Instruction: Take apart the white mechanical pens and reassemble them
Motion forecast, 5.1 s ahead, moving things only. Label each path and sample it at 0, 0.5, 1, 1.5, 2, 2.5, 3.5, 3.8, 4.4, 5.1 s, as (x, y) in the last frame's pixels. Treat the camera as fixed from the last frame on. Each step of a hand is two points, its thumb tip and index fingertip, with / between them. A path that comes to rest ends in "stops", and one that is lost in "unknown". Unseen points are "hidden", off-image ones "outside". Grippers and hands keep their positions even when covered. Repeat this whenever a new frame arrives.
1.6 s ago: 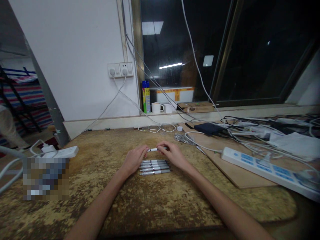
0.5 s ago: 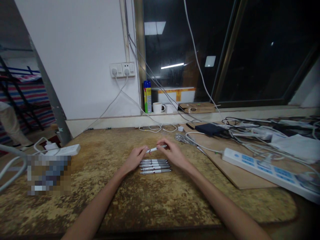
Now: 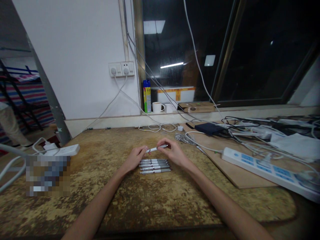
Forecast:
white mechanical pen: (154, 149) (154, 150) (154, 149) (151, 148) (146, 145) (146, 144) (142, 142) stops
grey pen grip section: hidden hidden hidden (164, 142) (168, 139) (170, 140) (172, 138) stops
thin dark pen refill: hidden hidden hidden (157, 145) (155, 143) (156, 142) (161, 136) stops
left hand: (148, 148)/(150, 155) (148, 148)/(149, 156) (148, 148)/(149, 155) (147, 147)/(146, 155) (144, 145)/(147, 145) (145, 145)/(147, 145) (142, 143)/(144, 144) stops
right hand: (159, 148)/(157, 146) (158, 148)/(157, 148) (159, 150)/(157, 147) (161, 144)/(160, 143) (166, 140)/(165, 139) (168, 139)/(166, 142) (169, 136)/(168, 137) stops

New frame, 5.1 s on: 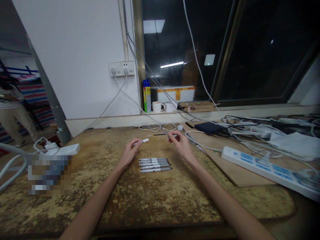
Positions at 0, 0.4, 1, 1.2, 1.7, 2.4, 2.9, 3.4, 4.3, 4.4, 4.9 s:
white mechanical pen: (142, 141) (143, 142) (144, 142) (145, 142) (145, 145) (145, 145) (144, 144) (144, 144) (149, 144) stops
grey pen grip section: (174, 136) hidden hidden hidden hidden hidden (168, 138) (167, 139) (163, 142) hidden hidden
thin dark pen refill: (162, 135) (163, 136) (164, 137) (164, 137) (157, 142) (157, 143) (156, 142) (155, 142) hidden hidden hidden
left hand: (142, 142)/(144, 143) (142, 142)/(144, 143) (144, 143)/(146, 143) (145, 143)/(147, 144) (147, 146)/(147, 145) stops
right hand: (169, 134)/(169, 135) (172, 132)/(170, 139) (173, 132)/(171, 140) (173, 132)/(171, 140) (162, 141)/(161, 145) (161, 141)/(161, 146) (167, 138)/(166, 137) (166, 138)/(165, 137) (160, 143)/(160, 142) stops

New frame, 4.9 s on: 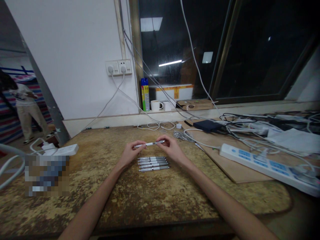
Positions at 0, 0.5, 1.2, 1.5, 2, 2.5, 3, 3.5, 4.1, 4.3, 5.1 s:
white mechanical pen: (149, 144) (150, 146) (151, 146) (151, 145) (151, 146) (151, 146) (150, 146) (149, 158) (171, 143) (172, 143) (173, 141)
left hand: (146, 146)/(147, 145) (147, 147)/(148, 146) (148, 148)/(148, 146) (148, 147)/(149, 146) (148, 147)/(149, 146) (148, 147)/(149, 147) (147, 146)/(146, 144) (152, 150)/(154, 150) (142, 141)/(147, 144) stops
right hand: (158, 144)/(157, 142) (158, 142)/(158, 143) (159, 142)/(156, 143) (159, 144)/(156, 142) (159, 143)/(157, 143) (157, 144)/(155, 142) (156, 145)/(153, 146) (153, 143)/(150, 142) (178, 127)/(176, 132) (180, 128)/(179, 131) (183, 126)/(181, 128)

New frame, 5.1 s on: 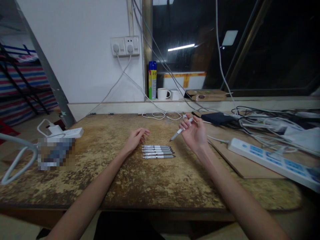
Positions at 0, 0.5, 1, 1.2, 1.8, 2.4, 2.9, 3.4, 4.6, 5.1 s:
white mechanical pen: (181, 130) (179, 128) (162, 134) (157, 139) (155, 141) (155, 144) stops
left hand: (146, 130)/(150, 133) (148, 130)/(152, 133) (153, 134)/(154, 129) (156, 138)/(156, 138) (147, 141)/(147, 142) (145, 144)/(146, 144) (145, 141)/(146, 143) (143, 137)/(144, 137) (143, 136)/(145, 133) (144, 136)/(146, 133)
right hand: (192, 115)/(190, 117) (186, 117)/(185, 119) (162, 134)/(162, 133) (159, 138)/(158, 139) (165, 141)/(163, 142) (163, 143)/(163, 145) (166, 136)/(167, 143) (166, 137)/(166, 141) (166, 139)/(162, 135) (166, 138)/(163, 134)

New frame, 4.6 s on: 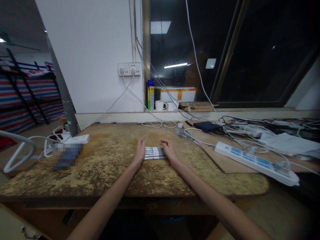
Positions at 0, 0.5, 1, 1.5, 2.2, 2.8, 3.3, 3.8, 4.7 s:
white mechanical pen: (154, 148) (155, 148) (154, 147) (155, 148) (154, 146) (154, 144) (154, 140) stops
white mechanical pen: (155, 158) (156, 158) (155, 158) (155, 159) (155, 156) (155, 155) (154, 149) stops
white mechanical pen: (155, 155) (156, 156) (155, 156) (155, 157) (155, 154) (154, 152) (154, 147) stops
white mechanical pen: (155, 153) (155, 154) (154, 153) (155, 154) (155, 152) (154, 150) (154, 145) stops
white mechanical pen: (155, 151) (155, 152) (154, 151) (154, 152) (154, 150) (154, 148) (154, 143) stops
white mechanical pen: (154, 149) (155, 150) (154, 149) (155, 150) (154, 148) (154, 146) (154, 142) stops
left hand: (144, 141)/(145, 139) (145, 141)/(147, 139) (143, 138)/(147, 135) (145, 139)/(147, 137) (141, 139)/(145, 136) (142, 138)/(146, 135) (144, 133)/(147, 132) (144, 133)/(147, 132) (139, 146)/(141, 149)

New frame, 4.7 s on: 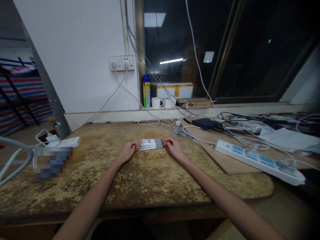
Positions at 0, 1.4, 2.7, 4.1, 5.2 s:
left hand: (135, 148)/(137, 151) (135, 148)/(138, 152) (134, 145)/(138, 148) (153, 148)/(154, 148) (154, 146)/(155, 146)
right hand: (168, 144)/(163, 143) (167, 144)/(163, 143) (162, 148)/(160, 147) (158, 146)/(157, 150) (157, 146)/(155, 147)

